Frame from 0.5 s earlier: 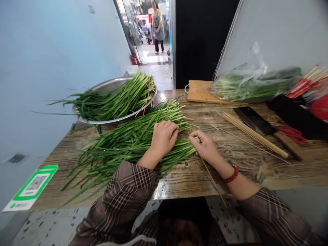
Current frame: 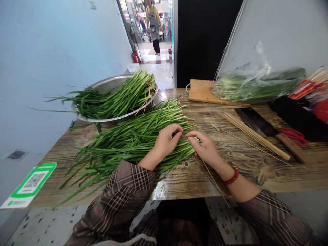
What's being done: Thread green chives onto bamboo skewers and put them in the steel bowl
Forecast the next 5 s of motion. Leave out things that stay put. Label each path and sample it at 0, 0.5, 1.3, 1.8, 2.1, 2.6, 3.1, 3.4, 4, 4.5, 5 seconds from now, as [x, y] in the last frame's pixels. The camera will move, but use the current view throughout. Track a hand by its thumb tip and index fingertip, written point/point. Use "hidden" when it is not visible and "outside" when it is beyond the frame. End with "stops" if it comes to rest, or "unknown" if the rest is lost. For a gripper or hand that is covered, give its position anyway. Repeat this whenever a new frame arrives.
left hand: [181, 133]/[183, 133] [181, 134]/[183, 134] [183, 137]/[187, 138] [176, 134]/[178, 132] [176, 132]/[178, 133] [182, 134]/[184, 132] [182, 133]/[185, 133] [181, 134]/[184, 133] stops
right hand: [189, 138]/[186, 138] [189, 139]/[184, 135] [189, 139]/[188, 131] [191, 137]/[190, 139] [190, 137]/[188, 137] [190, 137]/[185, 134] [190, 137]/[185, 134] [190, 138]/[184, 134] [190, 139]/[184, 135] [190, 139]/[184, 135] [190, 139]/[187, 131]

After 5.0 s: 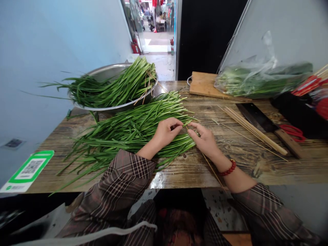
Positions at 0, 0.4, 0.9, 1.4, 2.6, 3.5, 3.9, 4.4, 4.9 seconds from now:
left hand: [182, 127]/[183, 128] [182, 129]/[184, 131] [173, 121]/[178, 119] [175, 123]/[175, 124] [180, 125]/[183, 124] [178, 127]/[183, 126] [181, 130]/[186, 130] [165, 111]/[169, 109] [149, 103]/[152, 104]
right hand: [189, 131]/[186, 123] [188, 131]/[188, 123] [188, 131]/[190, 128] [188, 130]/[188, 127] [189, 130]/[186, 126] [188, 131]/[188, 121] [189, 130]/[190, 127] [189, 131]/[190, 130] [189, 131]/[190, 129]

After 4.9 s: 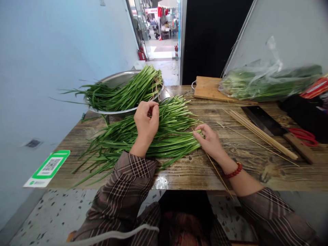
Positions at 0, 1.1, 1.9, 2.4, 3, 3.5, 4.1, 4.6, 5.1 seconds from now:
left hand: [156, 107]/[159, 108] [187, 128]/[189, 128] [188, 128]/[190, 128] [188, 129]/[190, 131] [181, 125]/[184, 125] [179, 128]/[181, 128] [178, 132]/[177, 132] [179, 128]/[180, 131] [185, 130]/[187, 131]
right hand: [194, 133]/[195, 132] [194, 133]/[191, 129] [194, 133]/[191, 130] [194, 133]/[194, 123] [194, 135]/[195, 132] [193, 135]/[194, 133] [192, 135]/[194, 133] [193, 135]/[191, 132] [193, 134]/[190, 131]

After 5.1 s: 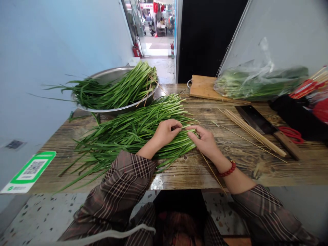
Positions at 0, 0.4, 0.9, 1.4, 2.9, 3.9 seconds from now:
right hand: [188, 133]/[185, 131] [189, 134]/[185, 131] [189, 133]/[188, 125] [188, 134]/[189, 132] [191, 132]/[189, 129] [191, 132]/[188, 129]

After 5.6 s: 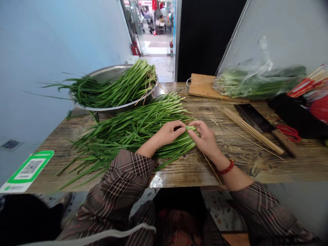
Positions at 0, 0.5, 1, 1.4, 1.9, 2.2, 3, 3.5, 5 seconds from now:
bamboo skewer of green chives: [183, 141] [182, 135] [177, 132] [174, 132] [177, 136] [177, 138] [188, 152] [194, 150] [184, 140]
left hand: [187, 130]/[188, 132] [184, 125]/[182, 129] [177, 118]/[168, 126] [177, 120]/[167, 128] [180, 123]/[171, 130] [182, 128]/[181, 131] [170, 117]/[171, 126] [171, 116]/[171, 118] [172, 122]/[173, 118]
right hand: [189, 132]/[189, 127] [206, 124]/[199, 120] [198, 135]/[193, 136] [194, 132]/[190, 134] [195, 134]/[193, 139] [196, 127]/[194, 124] [206, 140]/[204, 143] [209, 134]/[205, 139] [192, 124]/[190, 129]

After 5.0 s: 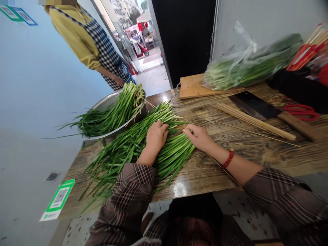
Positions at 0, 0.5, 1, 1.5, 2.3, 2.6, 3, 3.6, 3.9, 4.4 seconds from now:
bamboo skewer of green chives: [180, 148] [183, 146] [183, 147] [184, 147] [183, 147] [183, 146] [184, 146] [183, 147] [184, 149] [185, 154]
left hand: [168, 131]/[169, 127] [169, 131]/[169, 131] [169, 129]/[171, 128] [170, 132]/[172, 131] [176, 131]/[179, 131] [177, 132]/[179, 132] [177, 132]/[178, 132] [178, 132]/[179, 133] [179, 134]/[180, 135] [182, 138]/[184, 139]
right hand: [184, 130]/[185, 134] [185, 131]/[186, 135] [185, 132]/[185, 134] [185, 132]/[185, 135] [185, 132]/[182, 133] [185, 133]/[181, 132] [185, 133]/[180, 132] [185, 133]/[180, 132] [185, 134]/[182, 134] [188, 139]/[186, 131]

